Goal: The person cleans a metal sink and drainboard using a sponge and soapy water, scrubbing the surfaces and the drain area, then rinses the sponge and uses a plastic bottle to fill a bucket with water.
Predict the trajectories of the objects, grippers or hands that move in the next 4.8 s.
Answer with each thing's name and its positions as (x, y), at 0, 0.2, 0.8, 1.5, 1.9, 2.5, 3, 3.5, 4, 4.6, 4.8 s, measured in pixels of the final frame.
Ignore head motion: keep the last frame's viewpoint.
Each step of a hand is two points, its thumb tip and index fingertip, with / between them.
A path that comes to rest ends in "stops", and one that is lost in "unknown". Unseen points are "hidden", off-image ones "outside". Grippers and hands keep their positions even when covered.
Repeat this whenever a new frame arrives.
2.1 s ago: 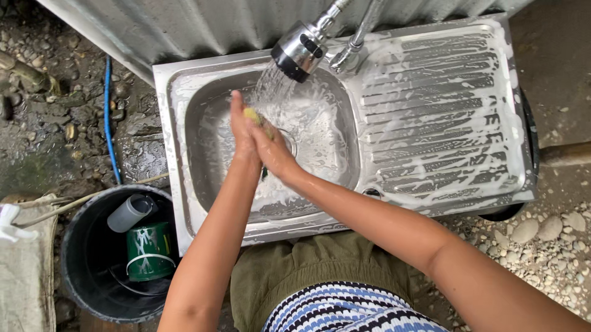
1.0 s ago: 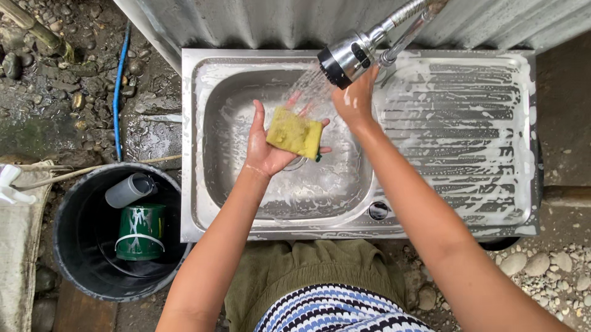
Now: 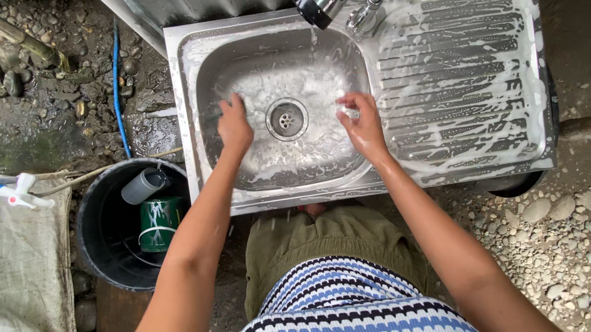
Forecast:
yellow and green sponge: (227, 109) (301, 152) outside hidden hidden hidden hidden hidden hidden hidden hidden
translucent plastic cup: (144, 185) (144, 185) (144, 185) (144, 185) (144, 185) (144, 185) (144, 185) (170, 218) (145, 227) (140, 214) (121, 220)
white plastic tap lever: (27, 201) (27, 201) (27, 201) (27, 201) (27, 201) (27, 201) (27, 201) (27, 201) (58, 232) (66, 219) (68, 216)
left hand: (262, 105)/(243, 96) (300, 128)/(295, 128) outside unknown
right hand: (340, 109)/(341, 99) (341, 153)/(344, 134) outside unknown

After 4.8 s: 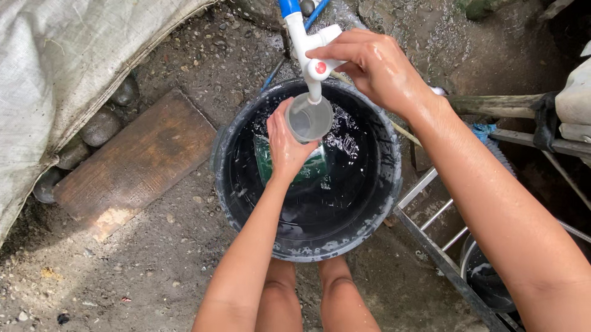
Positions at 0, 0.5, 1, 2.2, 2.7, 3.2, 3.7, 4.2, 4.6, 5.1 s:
left hand: (318, 129)/(296, 104) (269, 121)/(307, 126) (323, 141)/(292, 103) (320, 126)/(280, 91) (309, 123)/(293, 87) (309, 125)/(293, 90) (308, 126)/(294, 90) (307, 125)/(295, 90) (307, 125)/(295, 89) (325, 129)/(297, 88)
right hand: (348, 70)/(313, 54) (339, 71)/(309, 56) (336, 80)/(311, 61) (332, 109)/(354, 61) (297, 138)/(324, 83) (299, 136)/(324, 83) (300, 137)/(325, 84) (302, 138)/(326, 82) (301, 138)/(326, 80) (340, 111)/(336, 91)

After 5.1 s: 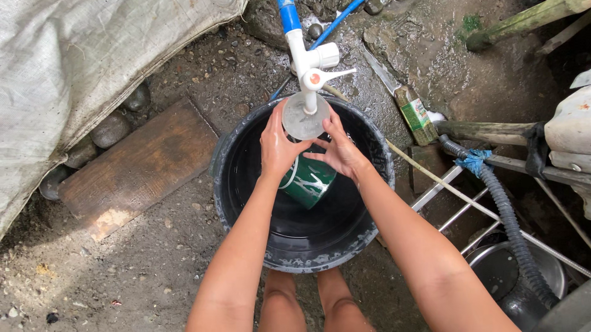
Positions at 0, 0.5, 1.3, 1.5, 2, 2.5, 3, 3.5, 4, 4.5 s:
translucent plastic cup: (306, 116) (312, 106) (314, 108) (314, 108) (314, 111) (315, 111) (315, 113) stops
white plastic tap lever: (328, 76) (328, 76) (339, 78) stops
left hand: (316, 136)/(289, 99) (303, 133)/(282, 88) (331, 88)/(334, 72) (334, 87)/(336, 72) (336, 90)/(339, 74) (336, 89)/(350, 75) (333, 90)/(356, 74) (326, 93)/(357, 75) (329, 94)/(358, 76) (328, 97)/(357, 80)
right hand: (329, 119)/(324, 104) (329, 107)/(326, 93) (331, 108)/(328, 97) (331, 108)/(328, 96) (332, 111)/(328, 98) (332, 110)/(326, 99) (330, 110)/(324, 100) stops

